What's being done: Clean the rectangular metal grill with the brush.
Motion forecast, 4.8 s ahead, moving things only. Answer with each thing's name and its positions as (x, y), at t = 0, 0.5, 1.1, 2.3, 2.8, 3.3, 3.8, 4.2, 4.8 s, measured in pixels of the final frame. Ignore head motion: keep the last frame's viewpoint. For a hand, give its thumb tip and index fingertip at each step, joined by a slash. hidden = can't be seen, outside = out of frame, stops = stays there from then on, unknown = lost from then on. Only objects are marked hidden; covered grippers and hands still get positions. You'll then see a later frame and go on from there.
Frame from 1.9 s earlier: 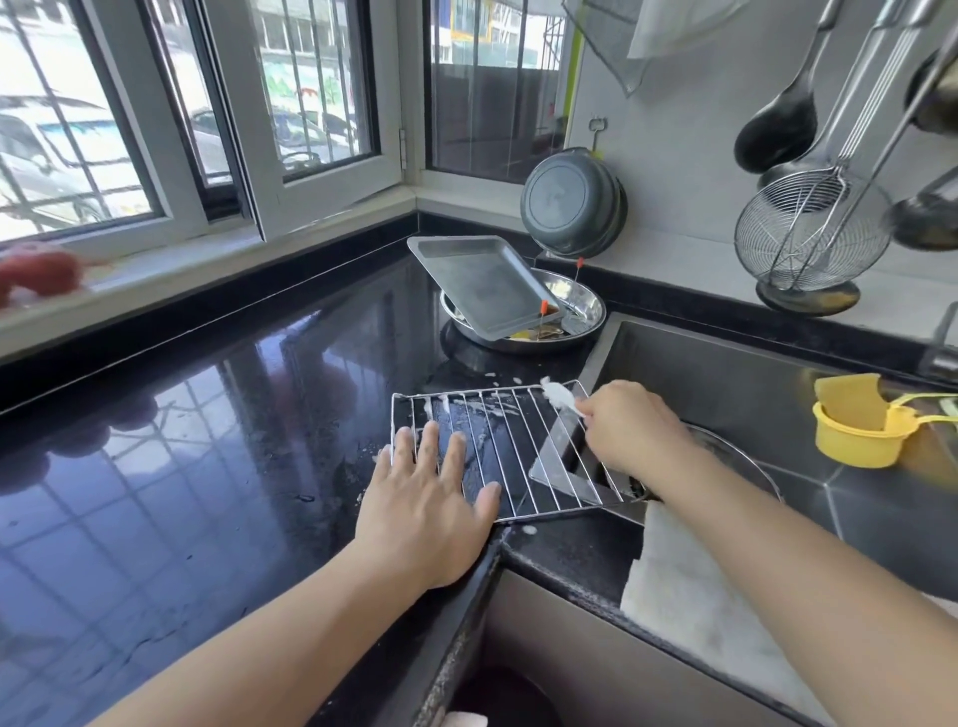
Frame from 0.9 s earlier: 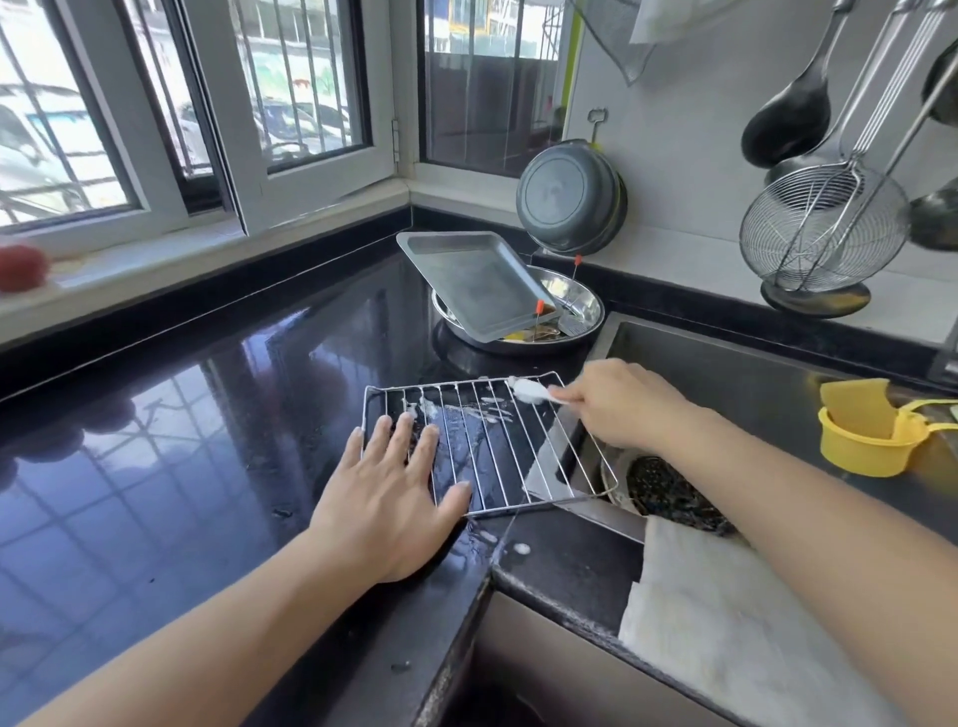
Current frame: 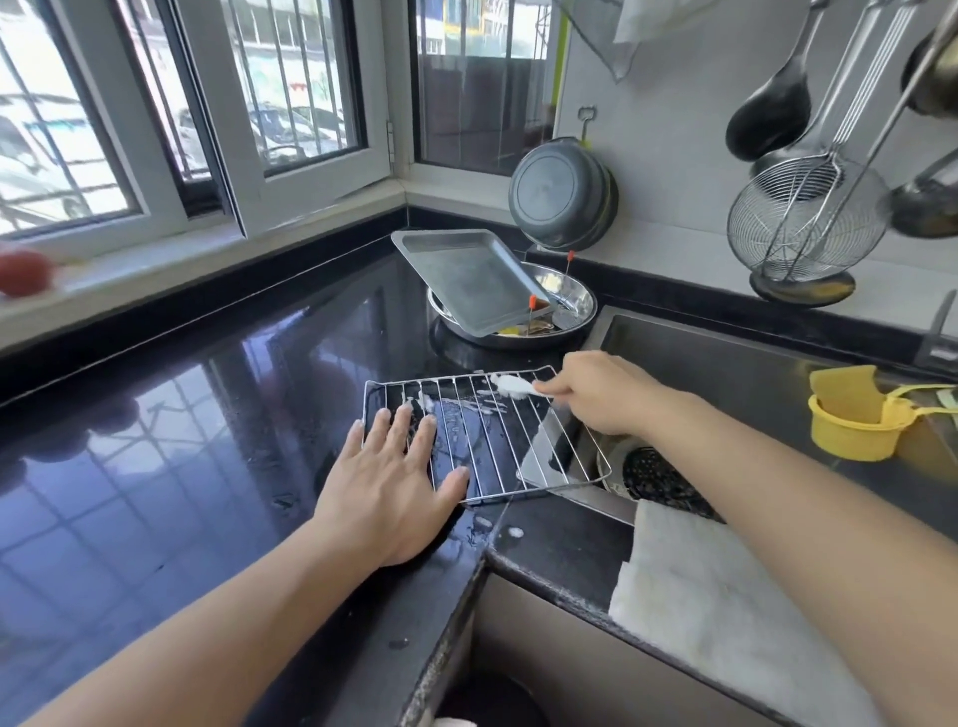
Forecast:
rectangular metal wire grill: (479, 438) (479, 437) (483, 435) (484, 434) (493, 436) (489, 435) (419, 423) (407, 421) (361, 456)
small white brush: (533, 390) (530, 379) (534, 418) (513, 474) (475, 396) (475, 396) (502, 472) (503, 457) (530, 441)
left hand: (462, 464)/(429, 406) (464, 462)/(429, 404) (464, 458)/(431, 401) (438, 448)/(430, 404) (399, 465)/(416, 405) (389, 472)/(419, 406) (345, 479)/(362, 457) (349, 488)/(349, 456) (307, 443)/(343, 408)
right hand: (553, 386)/(528, 384) (552, 375)/(527, 371) (556, 408)/(531, 413) (525, 460)/(513, 470) (495, 386)/(470, 380) (495, 397)/(472, 392) (533, 503)/(502, 457) (533, 484)/(506, 462) (553, 443)/(515, 428)

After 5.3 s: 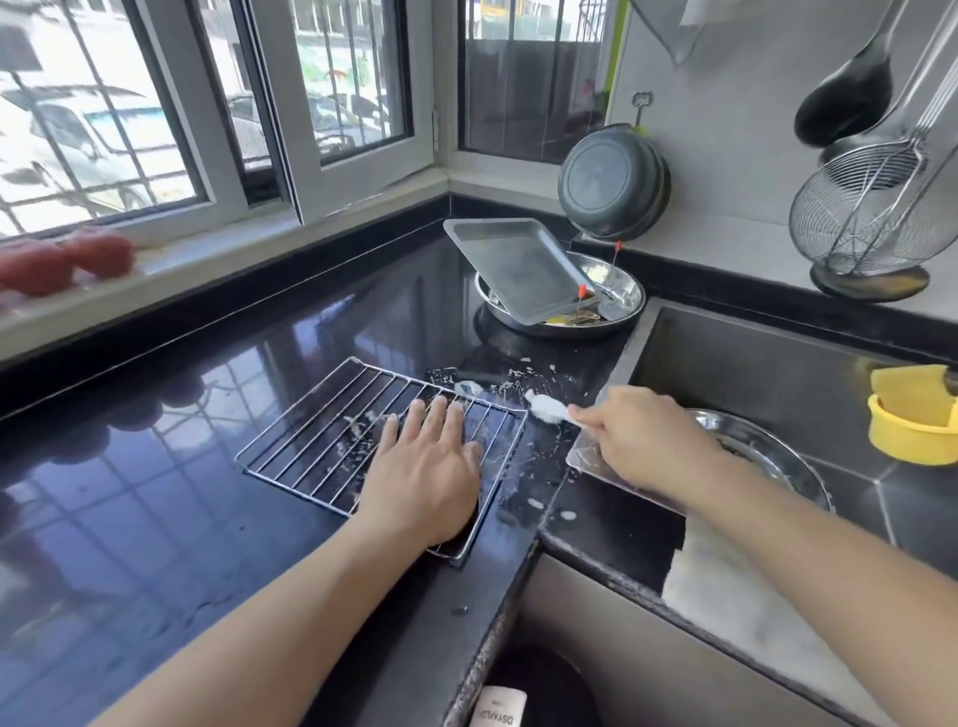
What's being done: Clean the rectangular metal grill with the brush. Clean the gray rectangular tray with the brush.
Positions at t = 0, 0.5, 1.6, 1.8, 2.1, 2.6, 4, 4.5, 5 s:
rectangular metal wire grill: (389, 454) (391, 454) (388, 449) (388, 451) (395, 454) (431, 418) (734, 475) stops
small white brush: (567, 415) (518, 483) (505, 537) (537, 425) (548, 413) (609, 352) (852, 441) (677, 337) (669, 376)
left hand: (468, 435)/(454, 394) (463, 436)/(455, 401) (409, 447)/(436, 406) (417, 452)/(448, 417) (282, 420)/(279, 412) (302, 371)/(312, 372) (669, 429)/(653, 434) (513, 334)/(519, 349) (495, 280)/(503, 281)
right hand: (585, 419)/(552, 406) (539, 484)/(506, 469) (533, 535)/(490, 512) (561, 429)/(546, 423) (572, 447)/(561, 453) (616, 389)/(609, 401) (862, 477)/(850, 486) (687, 367)/(683, 382) (675, 410)/(673, 419)

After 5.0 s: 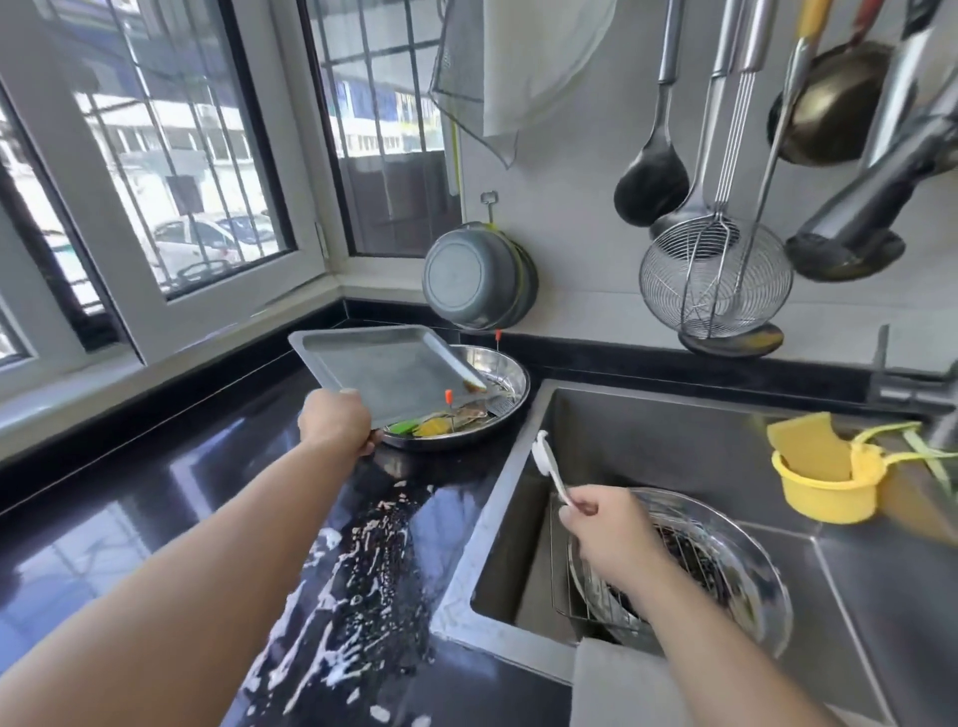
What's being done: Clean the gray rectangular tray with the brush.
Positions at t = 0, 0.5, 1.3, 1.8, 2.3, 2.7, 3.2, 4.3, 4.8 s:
small white brush: (555, 477) (622, 390) (867, 492) (897, 372) (875, 349) (864, 349) (879, 339) (775, 491) (723, 490)
gray rectangular tray: (389, 372) (371, 341) (690, 517) (700, 483) (713, 463) (717, 458) (691, 498) (706, 551) (738, 539)
left hand: (350, 400)/(351, 404) (291, 393)/(303, 381) (631, 478)/(644, 489) (642, 417)/(655, 416) (652, 405)/(669, 396) (659, 401)/(672, 394) (614, 442)/(665, 411) (648, 467)/(654, 452) (656, 460)/(687, 453)
right hand: (569, 515)/(566, 529) (622, 425)/(613, 435) (891, 530)/(888, 560) (907, 398)/(901, 403) (891, 378)/(886, 379) (884, 383)/(885, 384) (897, 377)/(894, 379) (795, 516)/(767, 457) (755, 529)/(718, 464)

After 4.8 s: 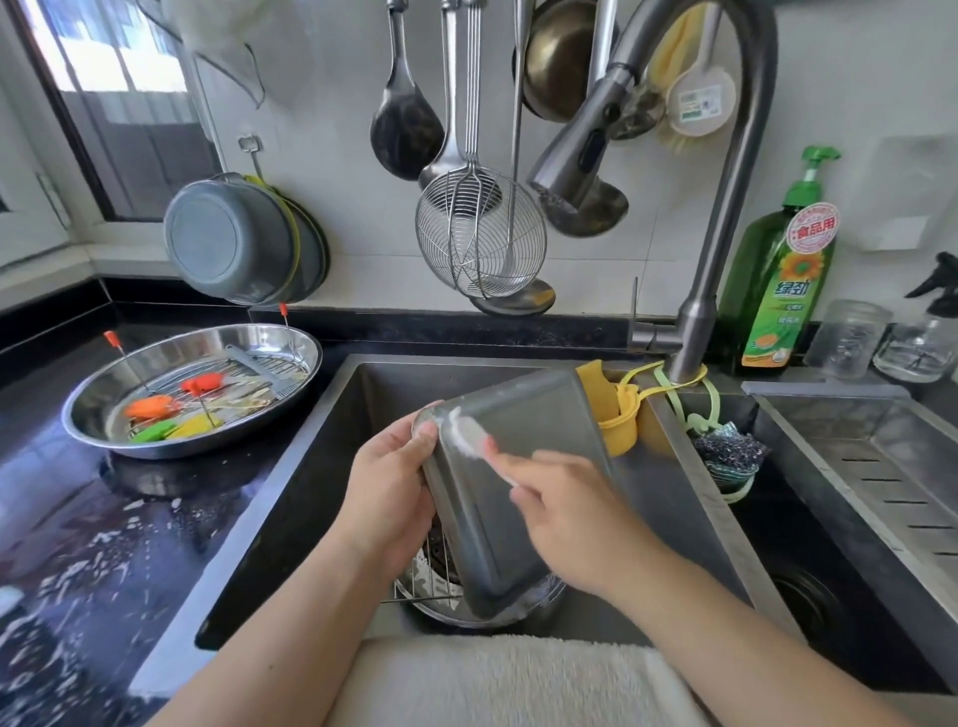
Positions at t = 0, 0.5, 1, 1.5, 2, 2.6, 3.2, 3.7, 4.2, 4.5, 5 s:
small white brush: (485, 450) (556, 423) (521, 433) (496, 438) (545, 430) (607, 426) (603, 405) (605, 420) (594, 386) (603, 393) (527, 413)
gray rectangular tray: (516, 492) (522, 512) (508, 516) (504, 524) (496, 520) (488, 508) (495, 496) (491, 501) (492, 472) (494, 467) (503, 472)
left hand: (429, 428)/(459, 416) (447, 434)/(469, 414) (433, 426)/(461, 417) (434, 423)/(460, 420) (399, 419)/(424, 411) (385, 417)/(409, 408) (371, 425)/(393, 407) (370, 425)/(397, 410) (370, 404)/(396, 398) (378, 397)/(406, 393) (394, 401)/(421, 395)
right hand: (514, 482)/(479, 424) (590, 441)/(552, 393) (558, 454)/(517, 409) (554, 461)/(495, 415) (594, 452)/(547, 409) (644, 445)/(609, 403) (628, 437)/(608, 390) (625, 448)/(607, 398) (600, 423)/(599, 368) (612, 425)/(611, 377) (546, 451)/(537, 389)

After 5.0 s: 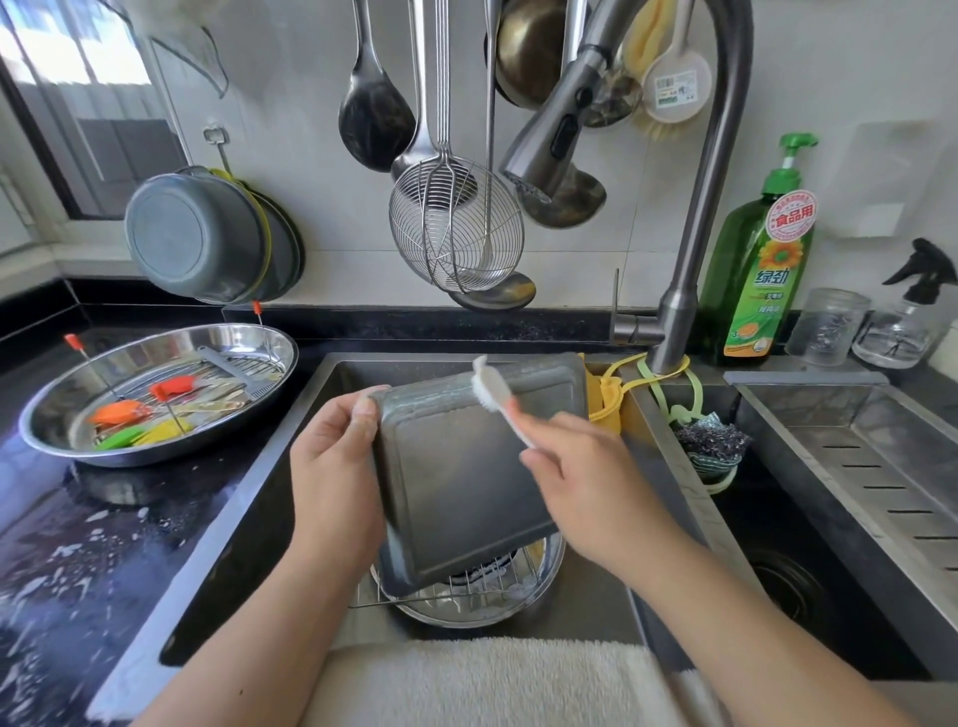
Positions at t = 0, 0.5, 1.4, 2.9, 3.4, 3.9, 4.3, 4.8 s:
small white brush: (506, 409) (580, 385) (450, 441) (497, 474) (464, 525) (456, 505) (462, 499) (505, 530)
gray rectangular tray: (482, 471) (487, 462) (492, 506) (474, 533) (488, 519) (472, 500) (479, 467) (452, 471)
left hand: (368, 400)/(395, 393) (377, 402)/(398, 391) (433, 474)/(435, 386) (424, 444)/(459, 448) (417, 438)/(448, 434) (416, 464)/(433, 462) (399, 455)/(421, 446) (382, 453)/(395, 448)
right hand: (525, 448)/(515, 385) (591, 427)/(588, 362) (491, 475)/(452, 414) (521, 493)/(482, 455) (489, 540)/(454, 504) (492, 512)/(446, 485) (491, 503)/(448, 477) (533, 537)/(492, 518)

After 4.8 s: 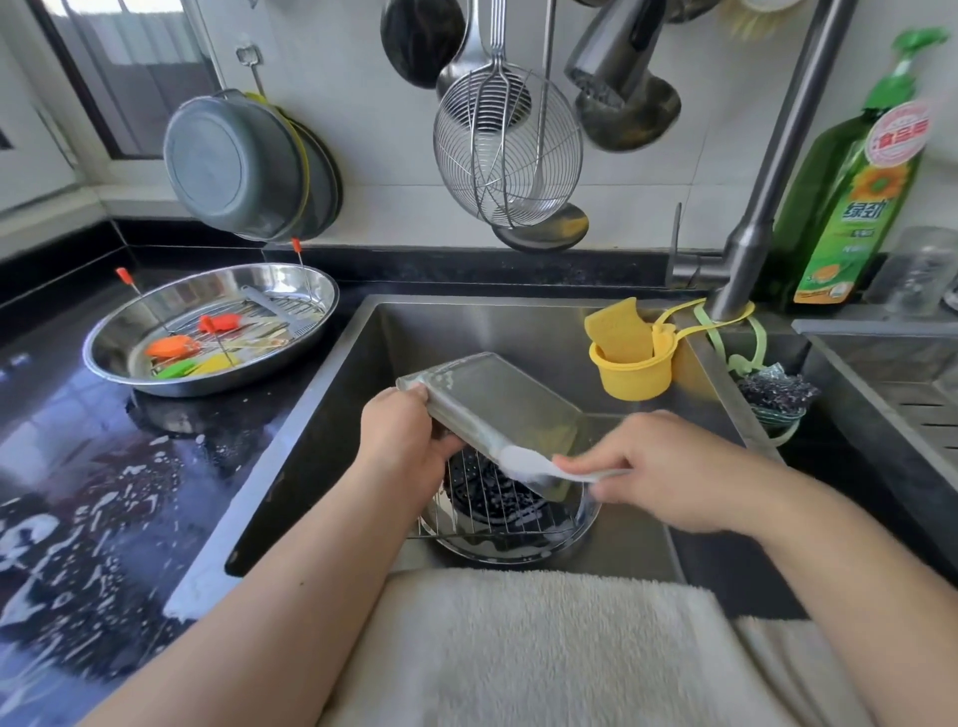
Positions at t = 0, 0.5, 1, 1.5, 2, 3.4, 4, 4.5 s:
small white brush: (554, 471) (583, 482) (583, 470) (563, 459) (540, 485) (529, 468) (517, 422) (558, 383)
gray rectangular tray: (497, 412) (492, 416) (511, 406) (513, 419) (533, 447) (565, 469) (561, 456) (550, 454)
left hand: (426, 392)/(439, 387) (418, 391)/(426, 388) (410, 401)/(428, 391) (414, 399)/(425, 393) (437, 384)/(462, 385) (472, 375)/(510, 391) (451, 359)/(490, 373) (443, 357)/(477, 375)
right hand: (583, 479)/(541, 458) (620, 491)/(574, 469) (618, 478)/(579, 458) (601, 473)/(565, 451) (573, 494)/(534, 469) (558, 475)/(521, 449) (549, 430)/(514, 400) (587, 393)/(560, 364)

